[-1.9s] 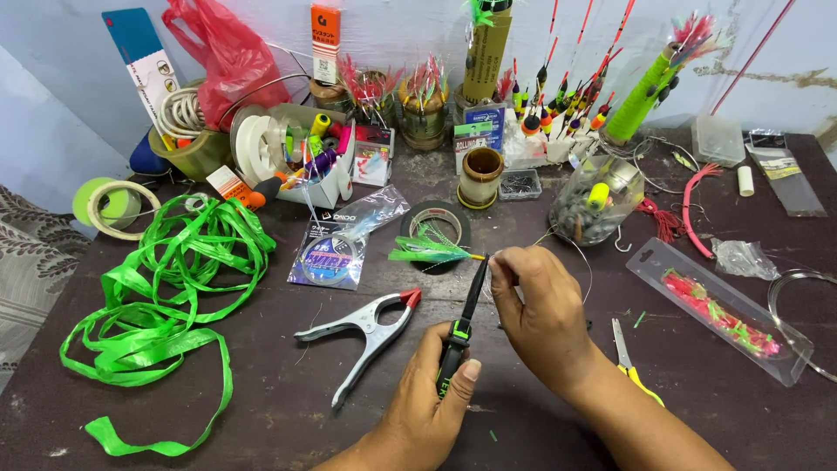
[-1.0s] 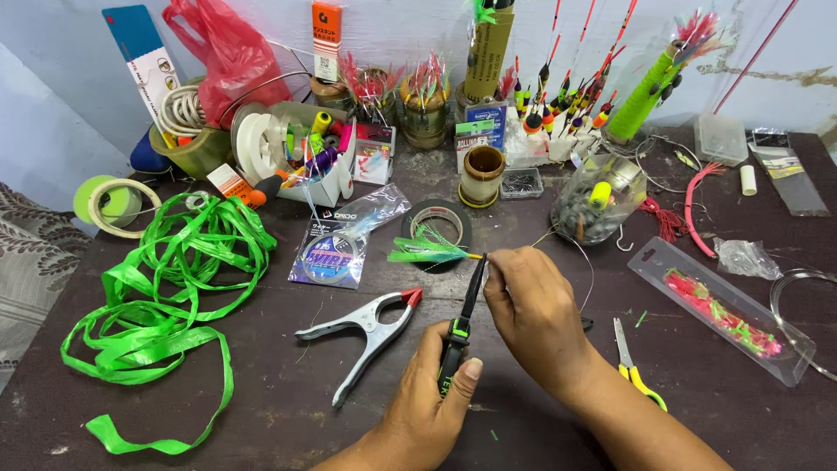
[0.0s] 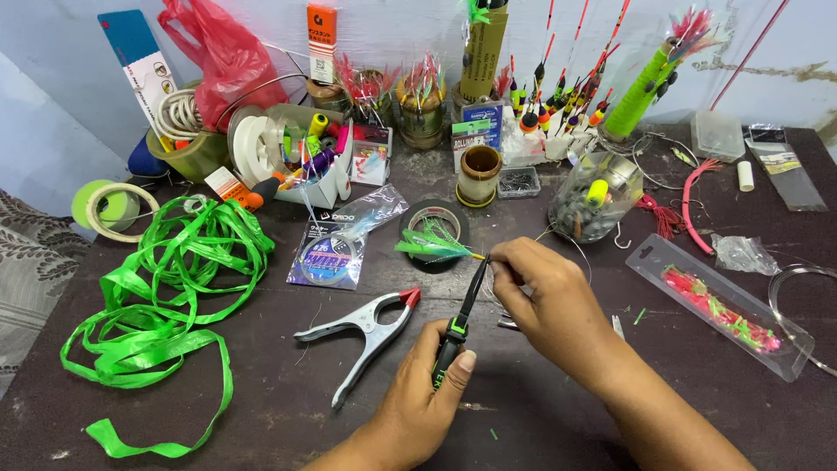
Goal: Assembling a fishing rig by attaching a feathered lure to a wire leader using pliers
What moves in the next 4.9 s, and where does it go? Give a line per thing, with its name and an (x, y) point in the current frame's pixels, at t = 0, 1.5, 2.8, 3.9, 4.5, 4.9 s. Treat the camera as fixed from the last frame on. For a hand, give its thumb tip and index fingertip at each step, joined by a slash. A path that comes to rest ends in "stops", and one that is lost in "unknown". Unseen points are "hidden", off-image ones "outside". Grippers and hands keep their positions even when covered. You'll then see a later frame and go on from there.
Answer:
black and green pliers: (458, 327) (462, 324) (465, 330) (466, 340) stops
green feathered lure on wire leader: (439, 246) (451, 259) (448, 247) (463, 248) stops
left hand: (467, 356)/(465, 333) (472, 350)/(463, 316) (467, 359)/(474, 345) (473, 372)/(480, 364) stops
right hand: (494, 269)/(489, 268) (503, 272)/(512, 283) (507, 282)/(506, 271) (506, 301)/(521, 286) (518, 292)/(525, 295) (521, 287)/(530, 297)

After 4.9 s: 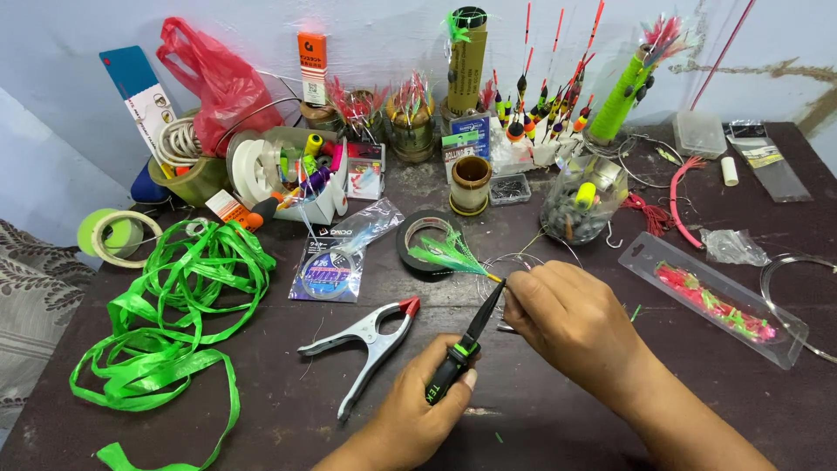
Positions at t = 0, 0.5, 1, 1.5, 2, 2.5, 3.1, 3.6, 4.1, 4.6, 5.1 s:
black and green pliers: (466, 345) (467, 351) (463, 354) (460, 338) (458, 338) (452, 333) (457, 339) (460, 339) (459, 338) (460, 341) (463, 346)
green feathered lure on wire leader: (455, 258) (445, 277) (454, 307) (437, 264) (436, 265) (446, 288) (440, 269) (446, 265) (445, 267) (445, 271) (444, 280)
left hand: (472, 377)/(476, 366) (468, 377)/(469, 348) (459, 375)/(455, 329) (466, 366)/(463, 340) (464, 365)/(460, 337) (449, 358)/(445, 314) (459, 370)/(463, 332) (456, 372)/(463, 345) (454, 372)/(463, 343) (453, 374)/(462, 344) (457, 380)/(465, 345)
right hand: (509, 288)/(518, 297) (505, 295)/(517, 316) (505, 298)/(523, 311) (495, 287)/(494, 274) (496, 286)/(492, 273) (496, 290)/(504, 307) (501, 295)/(503, 299) (505, 288)/(508, 289) (502, 296)/(509, 290) (504, 299)/(504, 298) (508, 288)/(515, 311)

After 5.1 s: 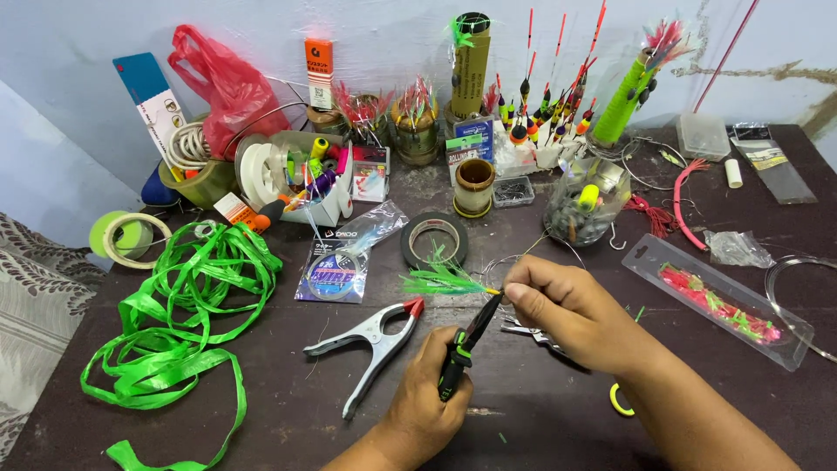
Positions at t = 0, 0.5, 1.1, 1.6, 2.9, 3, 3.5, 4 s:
green feathered lure on wire leader: (447, 281) (448, 289) (449, 287) (445, 283) (442, 266) stops
right hand: (510, 288)/(517, 312) (506, 287)/(517, 305) (505, 301)/(517, 303) (504, 297)/(509, 304) (504, 282)/(503, 279) (499, 283)/(497, 268) stops

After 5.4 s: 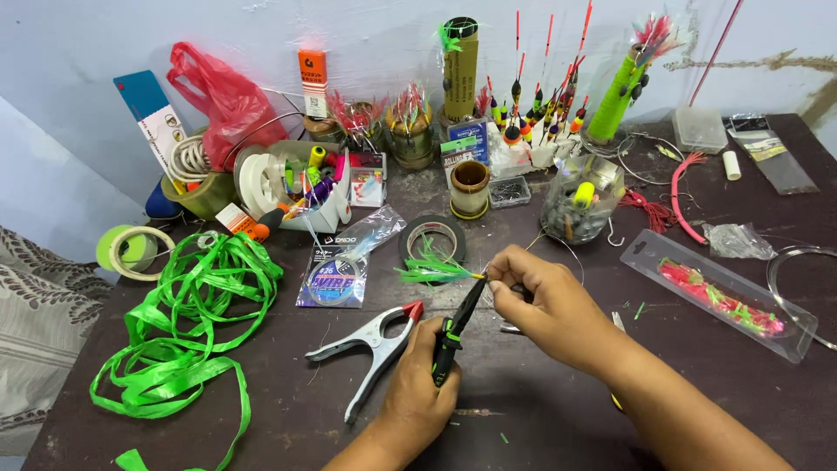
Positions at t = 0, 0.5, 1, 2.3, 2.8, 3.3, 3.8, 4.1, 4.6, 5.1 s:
left hand: (448, 367)/(452, 328) (447, 367)/(456, 335) (448, 368)/(456, 331) (451, 374)/(460, 341) (455, 376)/(462, 343) (455, 377)/(464, 343) (455, 379)/(464, 343) (455, 381)/(463, 344) (452, 372)/(458, 332) (453, 371)/(458, 334)
right hand: (493, 289)/(494, 293) (496, 281)/(498, 298) (496, 278)/(502, 293) (502, 298)/(510, 304) (504, 298)/(504, 308) (507, 291)/(515, 309) (503, 283)/(511, 298) (501, 286)/(518, 301) (494, 283)/(497, 279) (494, 281)/(493, 273)

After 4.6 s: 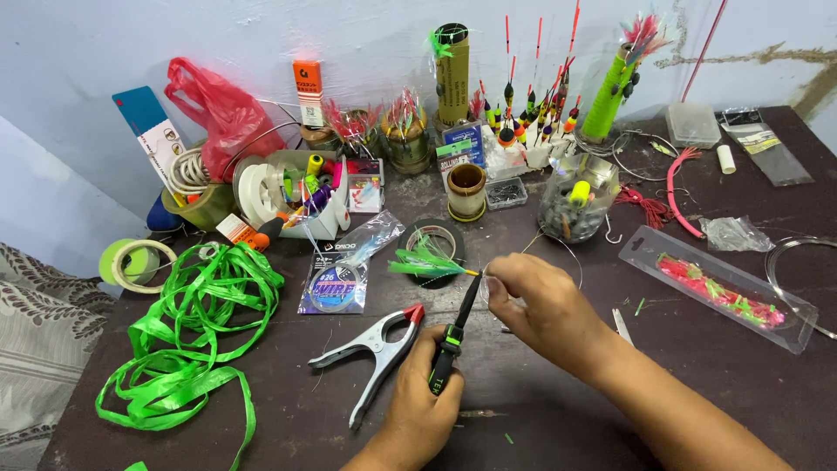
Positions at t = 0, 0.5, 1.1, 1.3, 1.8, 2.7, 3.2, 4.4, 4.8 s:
green feathered lure on wire leader: (430, 264) (432, 265) (444, 291) (434, 269) (440, 261) (440, 268) (441, 270) (427, 264) (427, 264)
left hand: (451, 374)/(456, 335) (453, 374)/(456, 336) (443, 361)/(445, 318) (445, 364)/(451, 330) (447, 373)/(463, 346) (443, 370)/(453, 341) stops
right hand: (489, 285)/(492, 281) (489, 283)/(487, 275) (491, 289)/(496, 298) (489, 285)/(487, 293) (496, 280)/(500, 284) (497, 297)/(500, 297) (501, 280)/(506, 302) (487, 287)/(490, 280) (487, 284)/(487, 278)

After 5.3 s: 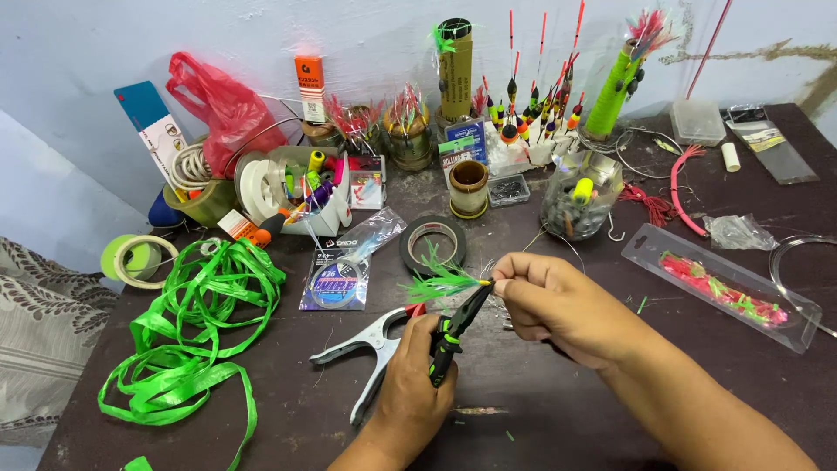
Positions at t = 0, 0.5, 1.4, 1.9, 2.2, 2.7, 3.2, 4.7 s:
green feathered lure on wire leader: (446, 284) (437, 263) (441, 265) (443, 272) (444, 279) (443, 291) (426, 267) (438, 283)
left hand: (444, 360)/(448, 320) (452, 370)/(459, 340) (448, 370)/(457, 340) (447, 374)/(457, 346) (452, 379)/(461, 348) (456, 378)/(460, 341) (452, 371)/(455, 337) (442, 362)/(446, 322)
right hand: (495, 285)/(501, 293) (498, 290)/(502, 292) (500, 289)/(503, 288) (504, 302)/(505, 301) (508, 295)/(516, 309) (499, 280)/(516, 302) (492, 294)/(500, 274) (496, 297)/(494, 304)

